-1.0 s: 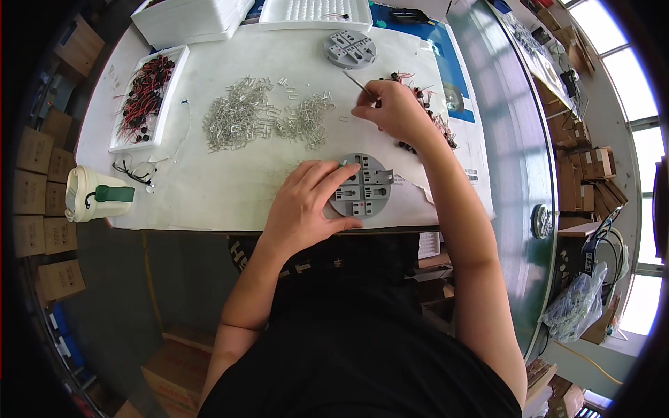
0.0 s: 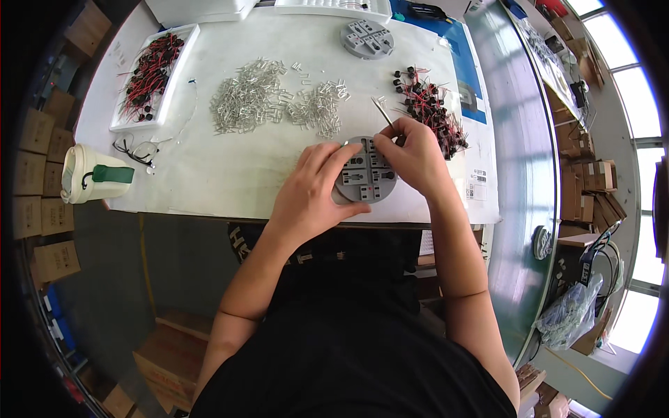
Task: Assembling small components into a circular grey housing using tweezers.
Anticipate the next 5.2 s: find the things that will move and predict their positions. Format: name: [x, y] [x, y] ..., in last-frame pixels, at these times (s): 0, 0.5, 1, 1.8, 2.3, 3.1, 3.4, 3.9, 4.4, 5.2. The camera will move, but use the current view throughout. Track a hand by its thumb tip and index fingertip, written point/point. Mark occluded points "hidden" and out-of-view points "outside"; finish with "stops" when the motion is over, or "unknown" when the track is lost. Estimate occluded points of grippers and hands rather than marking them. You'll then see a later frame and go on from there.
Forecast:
metal tweezers: [388, 120] [393, 116] [391, 134] [415, 154] [480, 152] [418, 170] [379, 169] [420, 158] hidden hidden
small green plastic piece: hidden hidden [342, 158] [361, 151] [373, 147] [373, 147] [373, 147] [373, 147] hidden hidden
black component with red wires: hidden hidden hidden hidden [454, 147] [387, 177] [380, 178] hidden hidden hidden
left hand: [363, 207]/[357, 147] [363, 209]/[357, 148] [361, 187]/[352, 143] [364, 158]/[371, 145] [367, 153]/[370, 122] [364, 181]/[362, 173] [368, 184]/[364, 176] [370, 185]/[368, 162] [374, 207]/[365, 135] [357, 220]/[336, 144]
right hand: [375, 140]/[384, 143] [376, 141]/[388, 146] [377, 151]/[383, 146] [392, 158]/[398, 140] [461, 155]/[461, 146] [391, 184]/[394, 169] [390, 181]/[393, 172] [404, 141]/[387, 177] [459, 152]/[441, 177] [365, 185]/[382, 191]

